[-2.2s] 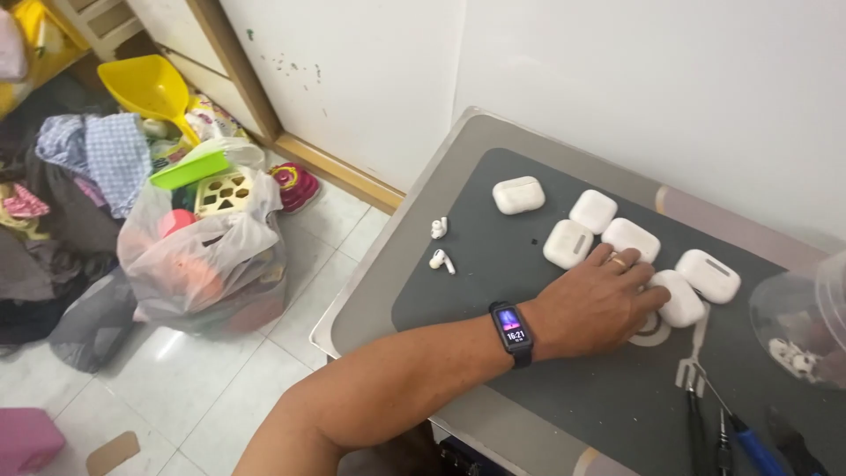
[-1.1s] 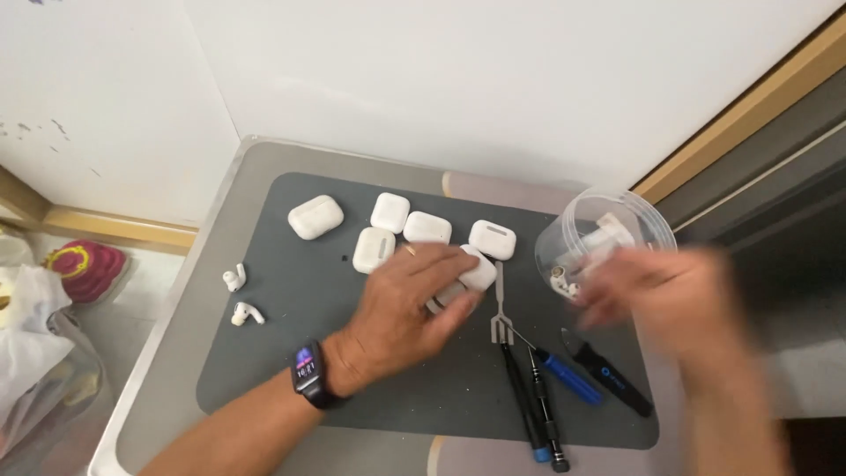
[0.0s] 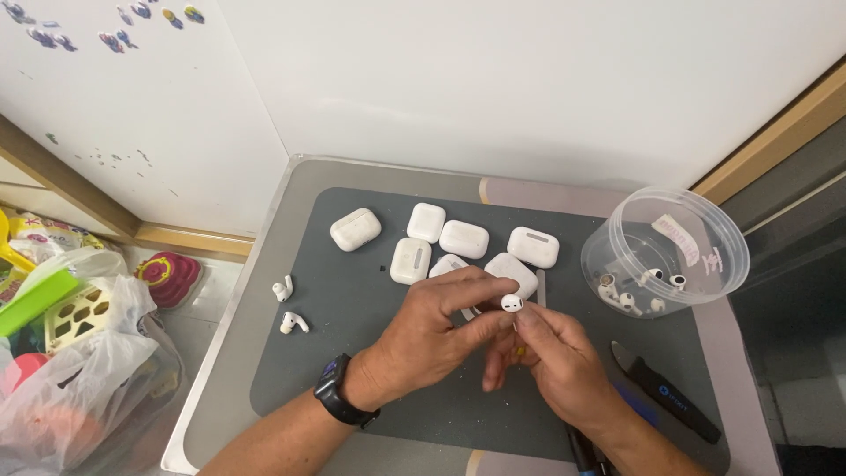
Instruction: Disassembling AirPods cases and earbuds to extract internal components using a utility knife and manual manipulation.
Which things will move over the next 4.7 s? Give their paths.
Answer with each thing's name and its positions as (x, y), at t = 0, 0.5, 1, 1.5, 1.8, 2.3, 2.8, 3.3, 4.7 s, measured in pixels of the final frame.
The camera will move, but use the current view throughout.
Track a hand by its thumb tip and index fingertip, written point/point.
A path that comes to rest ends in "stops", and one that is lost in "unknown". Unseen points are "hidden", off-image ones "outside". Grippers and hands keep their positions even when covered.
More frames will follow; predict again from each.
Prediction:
white earbud: (512, 304) (512, 304) (502, 301) (513, 328) (472, 348) (457, 393) (412, 416) (408, 402) (426, 398)
black screwdriver with blue cap: (583, 454) (583, 454) (583, 454) (583, 454) (583, 454) (583, 454) (583, 454) (561, 342) (560, 363)
black precision screwdriver: (608, 475) (608, 475) (608, 475) (608, 475) (608, 475) (608, 475) (608, 475) (583, 356) (582, 365)
blue-handled screwdriver: (634, 403) (634, 403) (634, 403) (634, 403) (634, 403) (634, 403) (634, 403) (597, 346) (614, 368)
left hand: (506, 315)/(517, 286) (511, 313)/(521, 283) (499, 311)/(516, 276) (503, 340)/(520, 314) (468, 355)/(478, 337) (452, 405)/(468, 384) (406, 427)/(409, 413) (402, 411)/(407, 413) (419, 402)/(422, 391)
right hand: (519, 313)/(486, 340) (517, 315)/(501, 361) (511, 323)/(503, 286) (512, 335)/(511, 322) (484, 353)/(470, 346) (464, 396)/(461, 417) (566, 427)/(571, 351) (579, 378)/(574, 359) (665, 468)/(630, 437)

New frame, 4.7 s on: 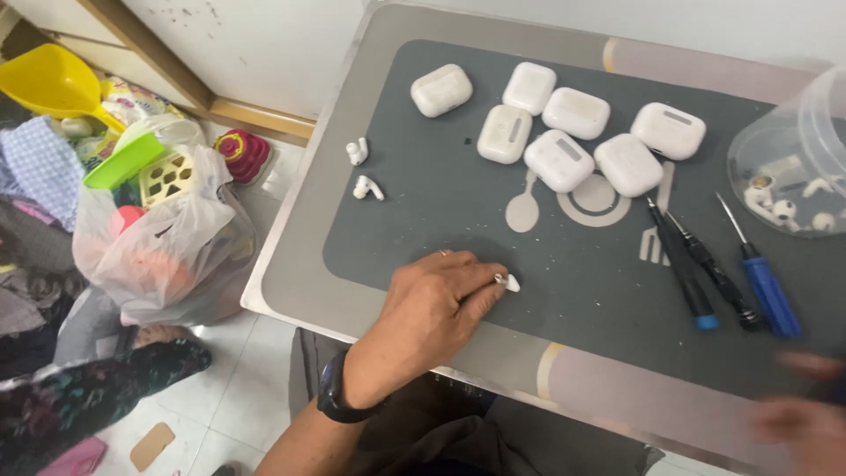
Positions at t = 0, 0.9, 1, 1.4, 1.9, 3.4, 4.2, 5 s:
white earbud: (509, 282) (506, 292) (505, 295) (497, 295) (494, 305) (499, 286) stops
black-handled pry knife: hidden (548, 262) (545, 269) (536, 272) (550, 272) (552, 317) (530, 321) (528, 315)
left hand: (502, 284)/(505, 274) (493, 295)/(498, 293) (496, 295)/(497, 296) (487, 286)/(485, 302) (480, 290)/(484, 310) (496, 285)/(490, 282) (493, 271)/(474, 291) (493, 267)/(476, 284)
right hand: (762, 403)/(719, 366) (513, 305)/(504, 289) (509, 309)/(505, 295) (513, 316)/(500, 296) (518, 309)/(501, 302) (557, 331)/(553, 310) (539, 330)/(541, 321) (539, 331)/(542, 310)

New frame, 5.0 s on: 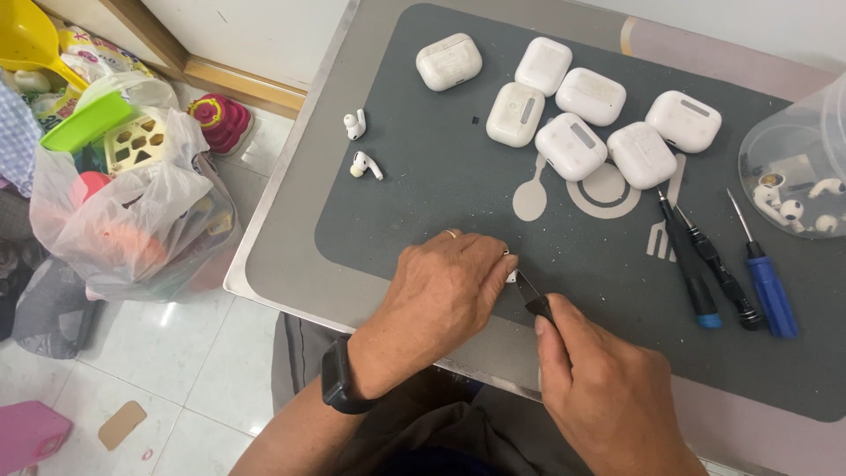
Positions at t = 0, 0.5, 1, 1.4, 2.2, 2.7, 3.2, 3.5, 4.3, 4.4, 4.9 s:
black-handled pry knife: (541, 309) (550, 314) (537, 310) (535, 310) (566, 302) (566, 299) (555, 306) (556, 307) (556, 307) (555, 307) (551, 312)
left hand: (506, 258)/(486, 274) (508, 257)/(486, 275) (509, 261)/(491, 270) (509, 261)/(499, 263) (510, 261)/(502, 252) (513, 262)/(501, 260) stops
right hand: (548, 325)/(552, 303) (554, 325)/(556, 315) (540, 319)/(542, 294) (538, 322)/(543, 294) (565, 321)/(561, 287) (565, 309)/(578, 332) (559, 324)/(549, 292) (556, 320)/(547, 289) stops

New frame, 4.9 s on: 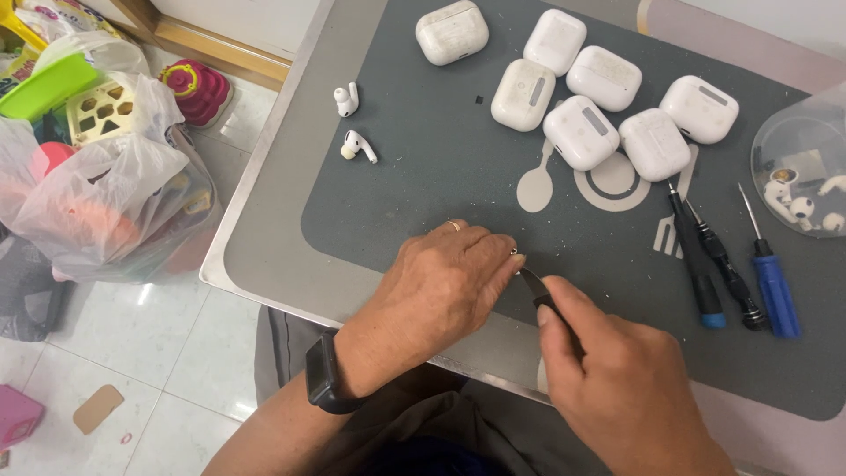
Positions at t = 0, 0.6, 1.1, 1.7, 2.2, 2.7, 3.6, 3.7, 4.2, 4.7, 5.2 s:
white earbud: (516, 263) (516, 263) (518, 259) (527, 256) (558, 244) (623, 195) (622, 185) (629, 180) (648, 175) (639, 175) (638, 178)
black-handled pry knife: (549, 307) (533, 292) (565, 303) (569, 283) (572, 297) (574, 311) stops
left hand: (517, 258)/(501, 260) (517, 263)/(509, 256) (516, 261)/(511, 253) (512, 259)/(517, 260) (550, 264)/(565, 252) (634, 186)/(633, 147) (616, 174)/(634, 164) (617, 181)/(639, 159) (662, 182)/(678, 164) (646, 177)/(659, 162) (624, 171)/(641, 169)
right hand: (554, 317)/(549, 287) (546, 316)/(538, 289) (569, 309)/(566, 282) (580, 300)/(584, 277) (534, 268)/(526, 224) (612, 210)/(586, 202) (616, 218)/(618, 152) (621, 210)/(610, 159) (635, 206)/(610, 161) (631, 206)/(620, 160) (630, 207)/(628, 168)

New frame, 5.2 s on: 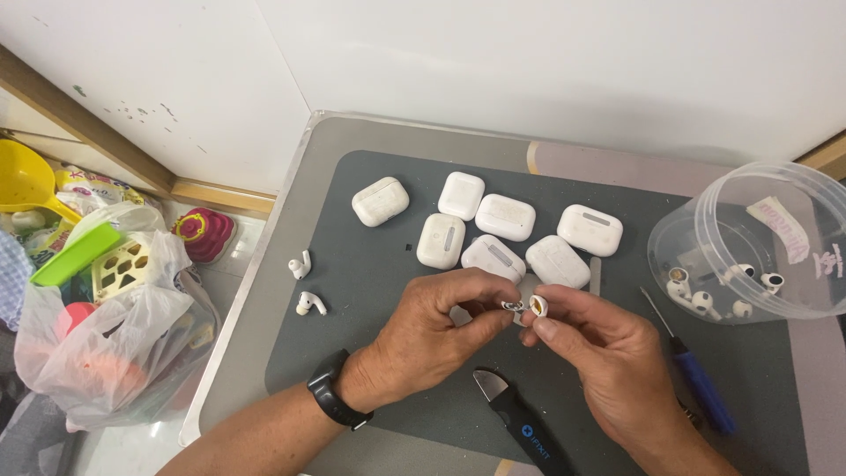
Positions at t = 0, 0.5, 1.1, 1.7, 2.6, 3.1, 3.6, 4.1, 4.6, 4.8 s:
left hand: (509, 310)/(518, 310) (521, 327)/(542, 292) (507, 309)/(527, 287) (502, 301)/(522, 294) (516, 329)/(536, 292) (518, 330)/(526, 313) (519, 330)/(525, 315) (517, 328)/(524, 314) (515, 326)/(527, 312) (516, 323)/(528, 305)
right hand: (541, 326)/(534, 290) (541, 324)/(534, 291) (539, 326)/(526, 286) (534, 328)/(520, 292) (531, 330)/(517, 287) (533, 329)/(524, 304) (535, 327)/(522, 305) (536, 326)/(527, 301) stops

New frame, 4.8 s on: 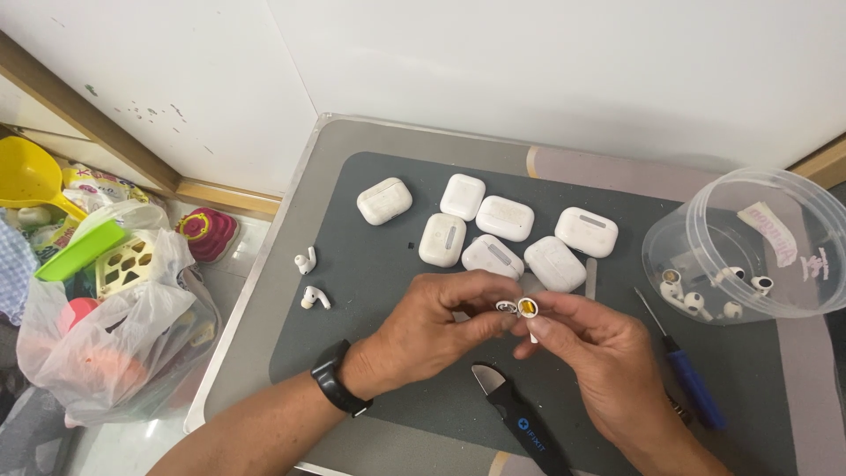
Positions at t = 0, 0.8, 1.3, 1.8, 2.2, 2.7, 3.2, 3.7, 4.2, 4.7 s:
white earbud: (525, 308) (532, 304) (531, 305) (528, 306) (523, 312) (419, 385) (416, 399) stops
black-handled pry knife: (520, 419) (520, 419) (520, 419) (520, 419) (520, 419) (520, 419) (521, 444) (469, 451) (468, 454) (460, 451)
left hand: (514, 317)/(525, 300) (501, 309)/(524, 284) (506, 320)/(526, 286) (513, 326)/(529, 297) (514, 328)/(527, 308) (414, 403)/(419, 383) (411, 418)/(415, 393) (411, 423)/(419, 392) (415, 423)/(423, 393) (391, 416)/(412, 391)
right hand: (533, 322)/(525, 297) (539, 318)/(525, 291) (539, 319)/(526, 288) (538, 321)/(527, 289) (529, 332)/(516, 290) (537, 409)/(542, 356) (510, 461)/(523, 430) (473, 466)/(471, 419) (468, 461)/(461, 416) (463, 459)/(453, 414)

